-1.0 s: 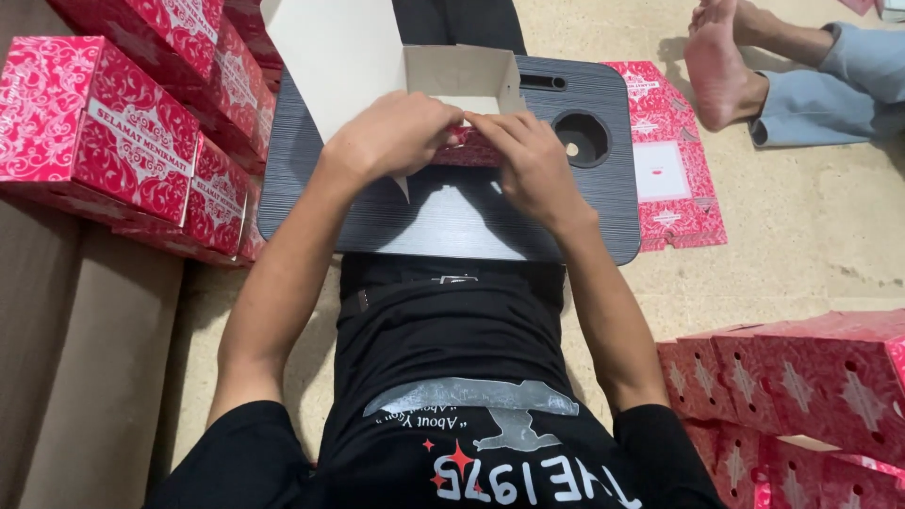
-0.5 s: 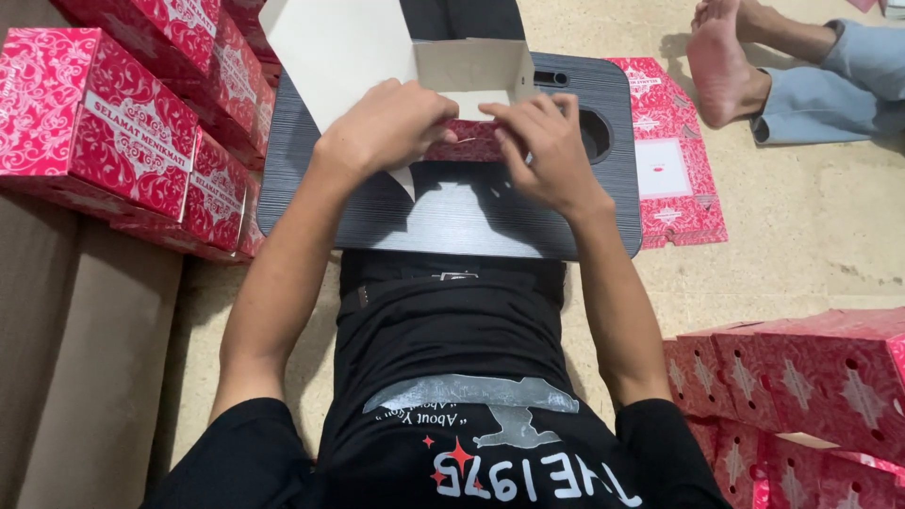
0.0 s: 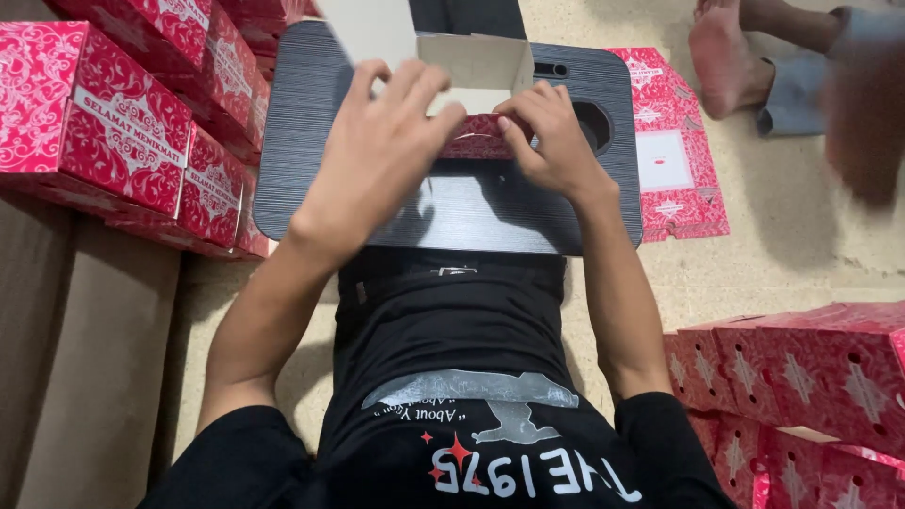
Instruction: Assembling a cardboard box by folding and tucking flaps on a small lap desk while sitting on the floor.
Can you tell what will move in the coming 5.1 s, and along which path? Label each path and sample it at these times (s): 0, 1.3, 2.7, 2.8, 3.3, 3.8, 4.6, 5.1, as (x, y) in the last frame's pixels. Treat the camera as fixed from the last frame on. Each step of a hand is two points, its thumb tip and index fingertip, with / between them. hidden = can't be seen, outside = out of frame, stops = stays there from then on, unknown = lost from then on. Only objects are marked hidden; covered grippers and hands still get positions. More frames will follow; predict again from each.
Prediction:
red patterned cardboard box with white interior: (467, 93) (458, 104) (460, 103) (461, 102) (460, 103) (465, 100) (462, 101) (453, 123)
left hand: (437, 126)/(440, 122) (436, 119)/(402, 120) (448, 111)/(405, 111) (445, 106)/(401, 112) (459, 116)/(395, 116) (464, 122)/(419, 100) (437, 104)/(426, 68) (401, 119)/(430, 81)
right hand: (501, 122)/(497, 123) (525, 111)/(500, 104) (521, 112)/(501, 110) (521, 113)/(502, 109) (517, 114)/(498, 110) (518, 115)/(501, 111) (467, 147)/(457, 134) (518, 104)/(516, 70)

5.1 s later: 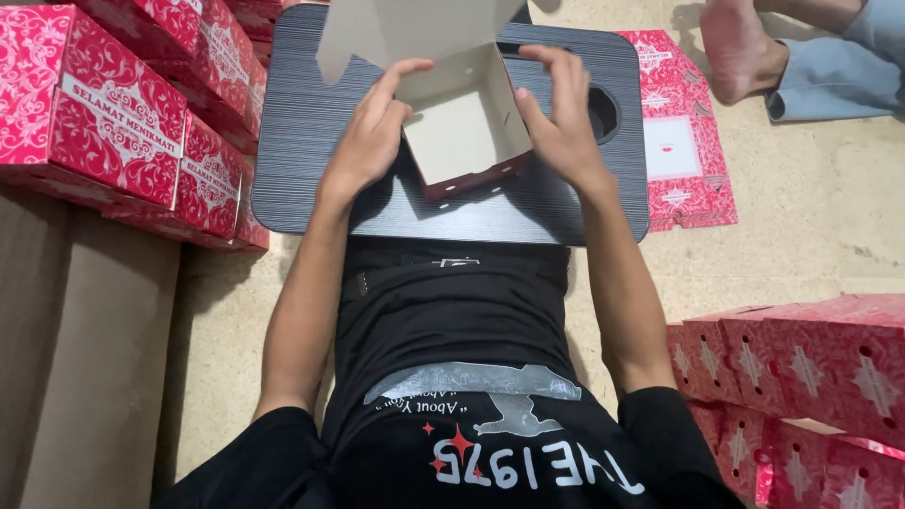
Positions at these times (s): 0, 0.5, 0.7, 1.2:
red patterned cardboard box with white interior: (455, 110) (460, 115) (461, 107) (420, 101)
left hand: (401, 107)/(431, 67) (416, 89)/(403, 45) (418, 79)/(395, 39) (363, 90)/(349, 75)
right hand: (522, 91)/(520, 55) (520, 101)/(525, 65) (522, 94)/(529, 62) (592, 52)/(602, 7)

